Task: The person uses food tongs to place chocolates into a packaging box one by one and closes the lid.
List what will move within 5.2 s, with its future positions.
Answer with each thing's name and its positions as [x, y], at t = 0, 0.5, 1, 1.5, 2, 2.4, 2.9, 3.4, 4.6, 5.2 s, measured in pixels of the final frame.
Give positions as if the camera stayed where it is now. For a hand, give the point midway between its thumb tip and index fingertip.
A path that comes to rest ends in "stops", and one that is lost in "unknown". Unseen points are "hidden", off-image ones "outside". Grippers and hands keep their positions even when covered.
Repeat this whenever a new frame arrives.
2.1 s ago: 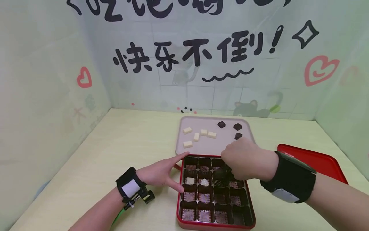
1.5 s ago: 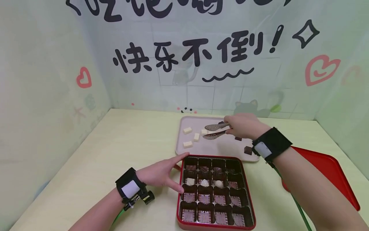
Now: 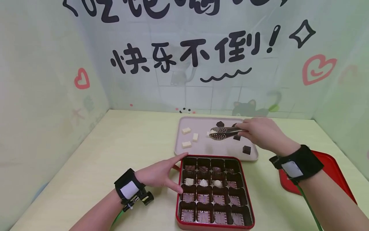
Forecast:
metal food tongs: [227, 132] [249, 165] [245, 175] [237, 179] [245, 172] [262, 143] [259, 146] [260, 147] [207, 177] [189, 191]
white rectangular chocolate: [211, 133] [232, 167] [234, 178] [232, 184] stops
dark square chocolate: [247, 150] [247, 150] [247, 150] [247, 150] [247, 150] [247, 150] [247, 150] [247, 150] [192, 180] [186, 193]
left hand: [183, 168] [183, 169] [183, 169] [183, 168] [183, 169] [184, 162] stops
right hand: [234, 134] [256, 162] [253, 171] [242, 169] [250, 168] [265, 147] [263, 147] [264, 148] [218, 173] [201, 185]

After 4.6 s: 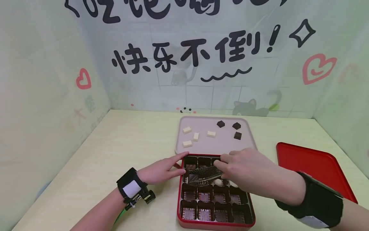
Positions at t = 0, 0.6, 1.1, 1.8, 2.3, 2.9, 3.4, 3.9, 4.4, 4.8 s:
metal food tongs: [208, 175] [189, 189] [188, 191] [224, 151] [248, 130] [250, 134] [245, 130] [225, 157] [217, 184] [210, 189]
dark square chocolate: [193, 178] [187, 191] [188, 193] [189, 196] stops
dark square chocolate: [238, 135] [238, 135] [238, 135] [238, 135] [238, 135] [238, 136] [230, 130] [208, 160] [203, 188] [203, 192]
right hand: [218, 171] [202, 183] [195, 183] [229, 150] [251, 134] [253, 138] [248, 137] [236, 161] [226, 184] [222, 185]

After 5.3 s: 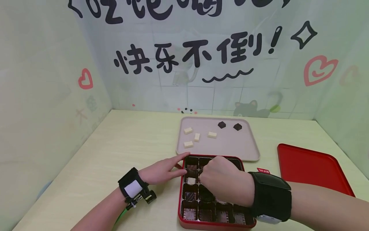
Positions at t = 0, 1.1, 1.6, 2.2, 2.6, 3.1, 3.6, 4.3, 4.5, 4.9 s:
metal food tongs: [205, 192] [241, 130] [247, 125] [247, 127] [249, 123] [247, 147] [239, 185] [225, 192] [223, 193] [224, 189]
dark square chocolate: [238, 126] [238, 126] [238, 126] [237, 126] [236, 121] [227, 147] [222, 187] [221, 194] stops
right hand: [212, 185] [246, 136] [250, 129] [250, 131] [252, 130] [251, 150] [249, 187] [234, 185] [231, 181] [233, 182]

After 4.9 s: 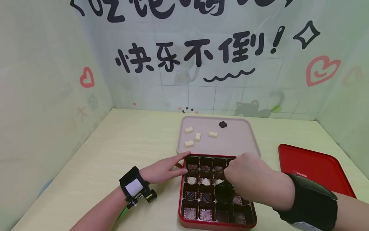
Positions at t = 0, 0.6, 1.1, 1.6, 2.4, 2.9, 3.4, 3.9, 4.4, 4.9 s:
metal food tongs: [225, 189] [236, 126] [231, 124] [230, 124] [250, 151] [254, 189] [245, 191] [242, 192] [248, 175] [230, 132]
dark square chocolate: [223, 124] [223, 124] [223, 124] [222, 125] [230, 152] [235, 191] [236, 194] [236, 196] stops
right hand: [235, 182] [242, 130] [234, 126] [233, 128] [254, 151] [262, 189] [254, 191] [248, 188] [254, 173] [233, 135]

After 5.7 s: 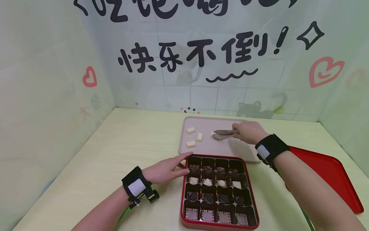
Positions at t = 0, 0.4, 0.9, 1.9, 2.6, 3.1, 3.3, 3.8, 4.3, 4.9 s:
metal food tongs: [227, 134] [227, 133] [216, 179] [193, 209] [202, 193] [215, 136] [211, 136] [206, 135] [219, 137] [234, 195]
white rectangular chocolate: [214, 134] [211, 133] [195, 182] [191, 210] [192, 213] stops
white rectangular chocolate: [199, 137] [199, 137] [199, 137] [199, 137] [199, 137] [199, 137] [199, 137] [199, 135] [201, 132] [209, 197]
right hand: [230, 136] [232, 137] [226, 178] [202, 199] [210, 187] [221, 140] [216, 140] [210, 138] [222, 142] [242, 196]

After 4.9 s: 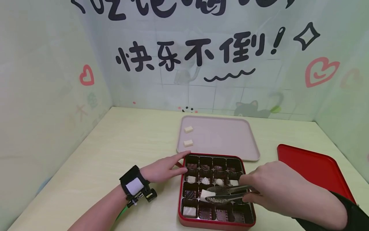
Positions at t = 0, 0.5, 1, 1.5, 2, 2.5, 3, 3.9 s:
metal food tongs: [232, 193] [223, 205] [208, 210] [216, 200] [215, 136] [200, 138] [201, 139] [245, 186]
white rectangular chocolate: [207, 195] [207, 208] [205, 211] stops
white rectangular chocolate: [189, 142] [189, 142] [189, 142] [189, 142] [189, 142] [189, 142] [190, 142] [222, 187]
right hand: [240, 194] [234, 205] [215, 200] [224, 192] [220, 139] [205, 137] [207, 139] [254, 188]

